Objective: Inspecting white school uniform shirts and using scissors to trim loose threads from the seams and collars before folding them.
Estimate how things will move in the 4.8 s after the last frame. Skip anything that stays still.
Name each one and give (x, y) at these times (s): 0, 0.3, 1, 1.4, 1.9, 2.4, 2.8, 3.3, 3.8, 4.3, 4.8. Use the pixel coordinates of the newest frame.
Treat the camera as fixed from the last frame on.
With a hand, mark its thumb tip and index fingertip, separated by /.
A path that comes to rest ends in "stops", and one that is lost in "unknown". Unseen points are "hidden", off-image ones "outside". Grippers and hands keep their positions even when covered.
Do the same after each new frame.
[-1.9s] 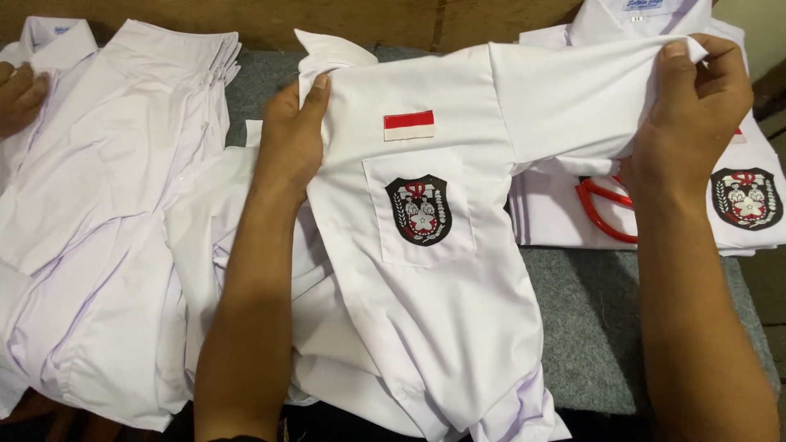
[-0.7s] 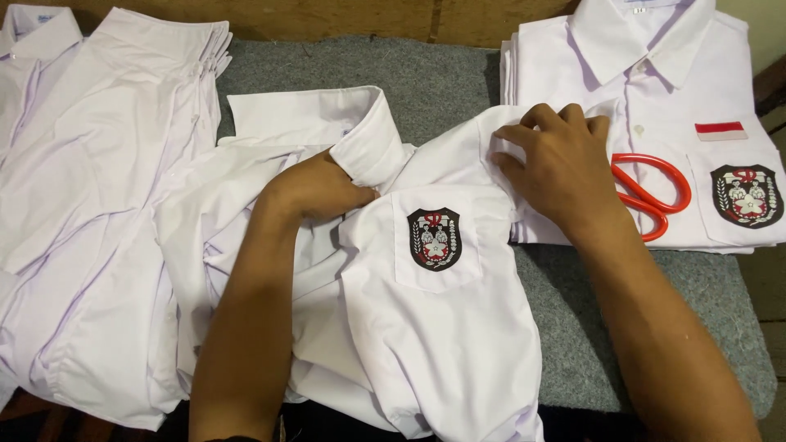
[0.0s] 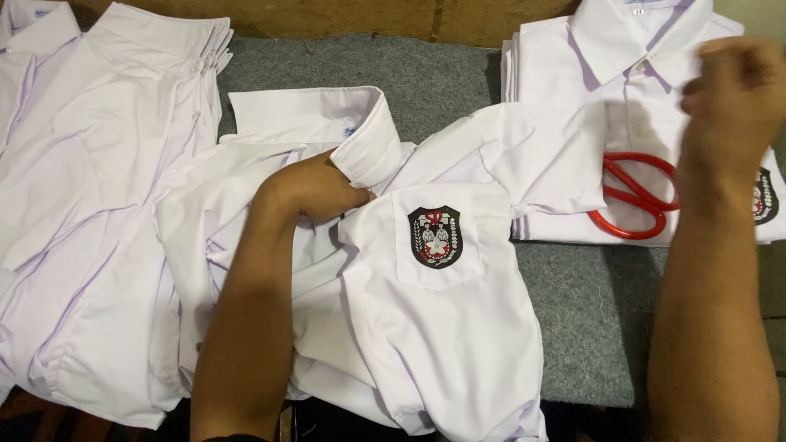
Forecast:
left hand: (372, 195)/(366, 172) (382, 196)/(381, 171) (322, 68)/(333, 86) (299, 60)/(317, 77) (298, 66)/(318, 87) (428, 205)/(436, 166) (412, 138)/(407, 173) (409, 147)/(401, 145) (419, 166)/(409, 134) (425, 182)/(421, 142) (422, 184)/(421, 144)

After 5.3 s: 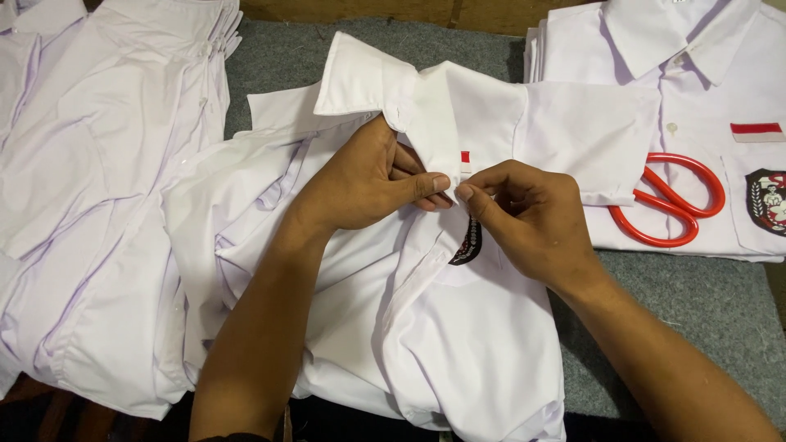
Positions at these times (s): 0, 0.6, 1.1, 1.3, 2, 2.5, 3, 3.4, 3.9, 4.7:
red-handled scissors: (648, 195) (648, 195) (648, 195) (648, 195) (651, 201) (740, 275) (557, 285) (540, 236) (530, 220) (537, 222)
left hand: (440, 186)/(439, 137) (463, 200)/(456, 125) (459, 200)/(452, 123) (458, 201)/(452, 123) (463, 197)/(461, 176) (452, 183)/(442, 128) (436, 164)/(440, 83) (414, 154)/(435, 82) (414, 155)/(438, 85) (430, 166)/(446, 95)
right hand: (465, 187)/(464, 190) (470, 183)/(466, 193) (467, 189)/(464, 190) (470, 186)/(466, 191) (641, 211)/(659, 161) (733, 322)/(745, 265) (550, 323)/(564, 261) (542, 272)/(549, 209) (539, 251)/(535, 200) (543, 257)/(539, 205)

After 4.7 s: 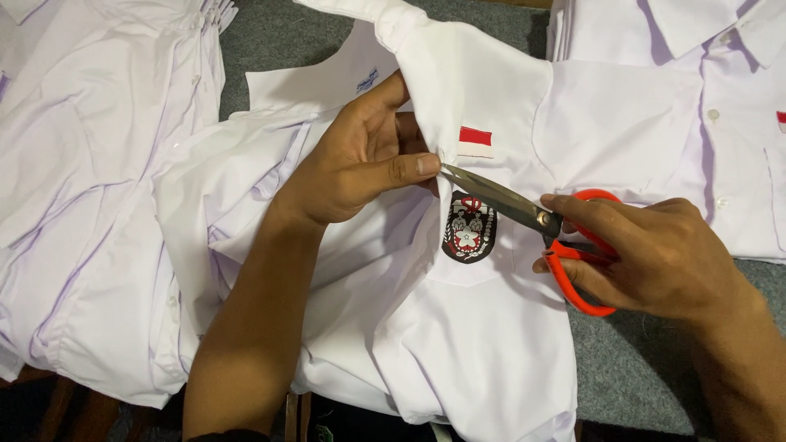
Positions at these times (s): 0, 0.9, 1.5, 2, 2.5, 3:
left hand: (438, 164)/(459, 80) (443, 162)/(460, 84) (443, 163)/(461, 81) (455, 172)/(471, 84) (457, 173)/(473, 93) (457, 175)/(473, 94)
right hand: (559, 260)/(557, 204) (547, 267)/(559, 207) (556, 254)/(566, 204) stops

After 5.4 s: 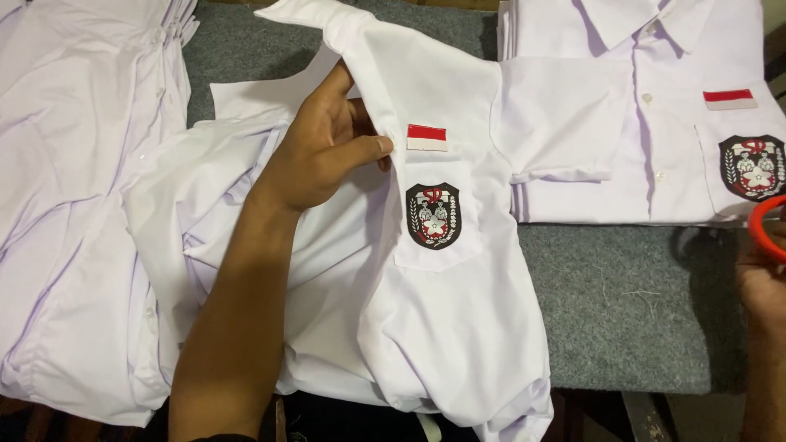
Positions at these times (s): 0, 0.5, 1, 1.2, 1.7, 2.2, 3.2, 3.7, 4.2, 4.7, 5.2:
white short-sleeved uniform shirt: (387, 242) (385, 248) (385, 248) (389, 245) (382, 252) (386, 268) (367, 230) (380, 253) (400, 243) (418, 238) (400, 238)
red-handled scissors: hidden hidden (731, 338) (689, 334) (660, 303) (688, 326) stops
left hand: (393, 142)/(399, 64) (390, 144)/(397, 67) (395, 121)/(385, 60) (395, 112)/(391, 66) (350, 73)/(380, 112) (437, 208)/(483, 150) outside (355, 181)/(319, 107) outside outside outside

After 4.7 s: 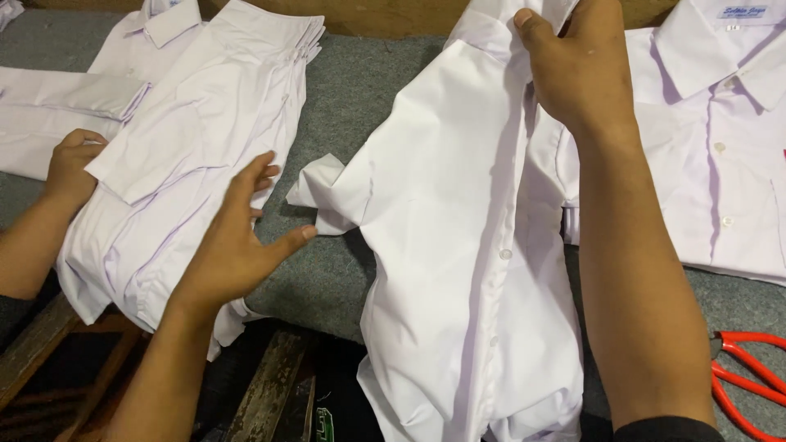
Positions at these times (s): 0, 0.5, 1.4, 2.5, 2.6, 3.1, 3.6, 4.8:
white short-sleeved uniform shirt: (473, 239) (454, 243) (454, 241) (447, 242) (444, 242) (444, 237) (448, 239) (438, 224)
left hand: (114, 155)/(118, 144) (132, 138)/(129, 108) (207, 180)/(200, 159) (222, 179)/(198, 128) (263, 160)/(243, 108) (469, 100)/(451, 71) (446, 138)/(441, 121) (330, 67)/(305, 80)
right hand: (528, 10)/(554, 11) (531, 31)/(567, 4) (527, 65)/(579, 77) (483, 47)/(481, 38) (464, 55)/(470, 41) (465, 85)/(470, 91) (478, 125)/(479, 120) (566, 39)/(577, 60)

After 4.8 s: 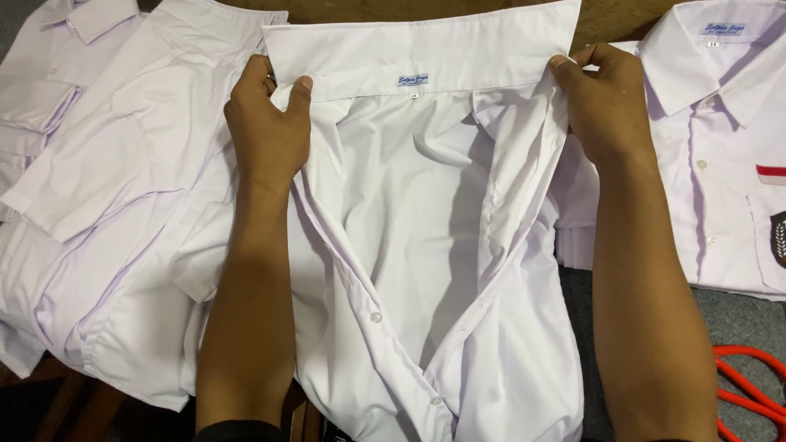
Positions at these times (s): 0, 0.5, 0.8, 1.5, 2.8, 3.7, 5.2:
left hand: (303, 80)/(275, 96) (325, 88)/(319, 76) (393, 128)/(380, 110) (424, 153)/(420, 136) (417, 145)/(412, 118) (430, 150)/(431, 120) (421, 145)/(425, 119)
right hand: (558, 56)/(570, 79) (551, 65)/(564, 85) (497, 95)/(514, 113) (444, 156)/(444, 150) (439, 149)/(436, 154) (428, 147)/(438, 157) (433, 144)/(435, 157)

